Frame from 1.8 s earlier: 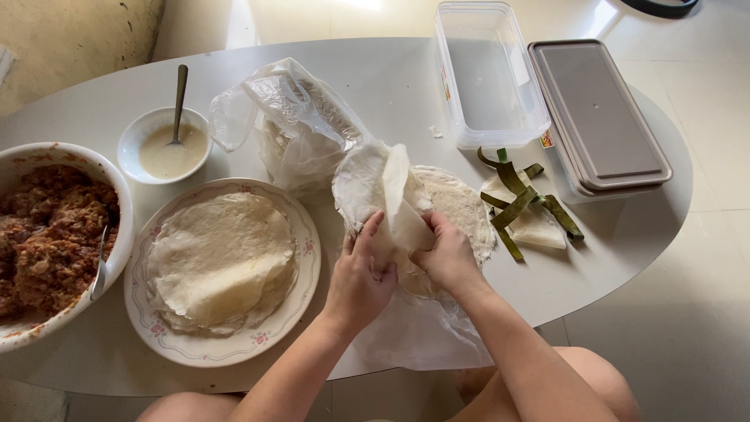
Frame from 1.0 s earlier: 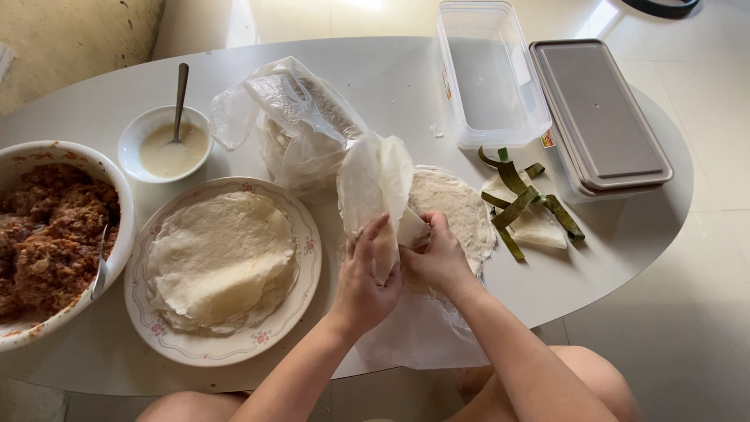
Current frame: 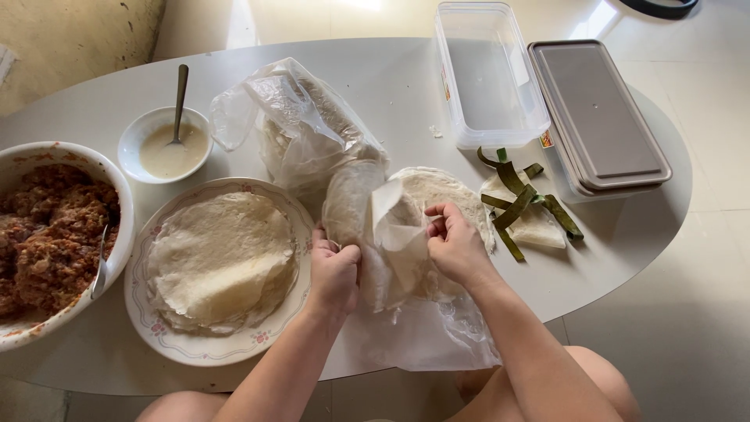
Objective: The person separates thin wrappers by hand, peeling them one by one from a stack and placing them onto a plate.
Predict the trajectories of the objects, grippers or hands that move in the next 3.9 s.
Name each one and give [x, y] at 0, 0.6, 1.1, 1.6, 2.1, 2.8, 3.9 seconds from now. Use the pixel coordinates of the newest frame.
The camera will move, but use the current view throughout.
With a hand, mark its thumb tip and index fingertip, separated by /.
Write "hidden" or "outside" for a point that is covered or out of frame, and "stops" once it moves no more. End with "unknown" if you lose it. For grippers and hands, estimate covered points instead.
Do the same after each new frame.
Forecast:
thin round wrapper: [354, 223] [360, 222] [367, 228] [365, 243] [370, 246] [387, 262] [335, 262]
thin round wrapper: [401, 232] [406, 222] [413, 227] [448, 236] [454, 245] [458, 239] hidden
left hand: [355, 250]/[331, 206] [366, 237]/[376, 224] [370, 234]/[375, 229] [340, 230]/[340, 236] [348, 235]/[347, 246] [376, 258]/[364, 231] [315, 286]/[307, 234]
right hand: [432, 237]/[430, 214] [404, 229]/[400, 224] [413, 215]/[413, 207] [467, 204]/[468, 206] [443, 230]/[452, 225] [434, 238]/[442, 228] [389, 244]/[382, 215]

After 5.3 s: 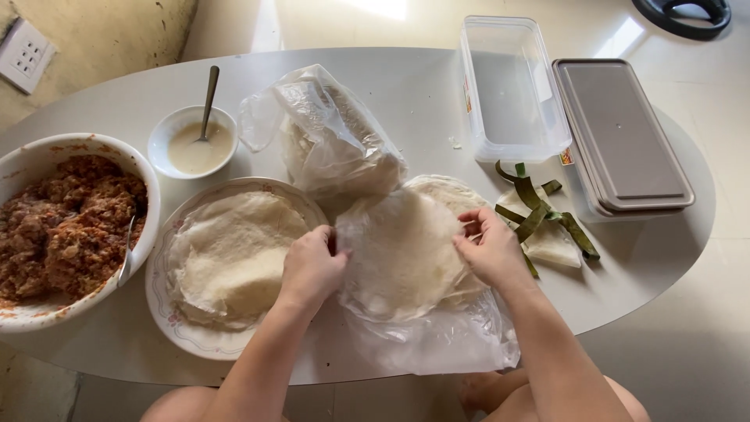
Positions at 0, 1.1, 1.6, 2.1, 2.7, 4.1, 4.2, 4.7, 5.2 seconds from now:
thin round wrapper: [401, 254] [406, 251] [402, 239] [402, 238] [398, 238] [406, 246] [403, 249] [395, 256] [397, 252]
left hand: [344, 248]/[329, 238] [377, 234]/[379, 236] [392, 248]/[395, 251] [389, 249]/[396, 248] [390, 251]/[384, 258] [391, 236]/[392, 245] [386, 237]/[386, 248] [396, 242]/[398, 243] [378, 235]/[366, 232]
right hand: [455, 239]/[460, 222] [410, 270]/[405, 272] [422, 270]/[418, 243] [416, 243]/[414, 245] [417, 239]/[418, 241] [401, 242]/[401, 239] [415, 230]/[413, 237] [394, 244]/[396, 239] [424, 236]/[427, 247]

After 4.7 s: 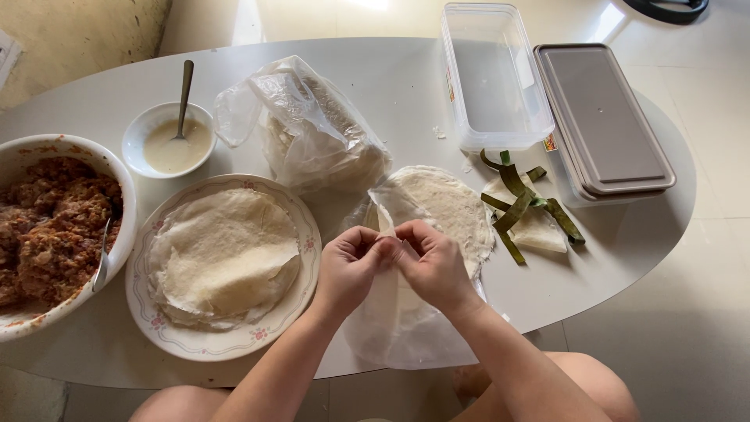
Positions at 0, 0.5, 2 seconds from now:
left hand: [388, 242]/[390, 242] [369, 235]/[357, 232] [381, 226]/[386, 231]
right hand: [386, 244]/[388, 239] [416, 235]/[419, 246] [403, 215]/[395, 217]

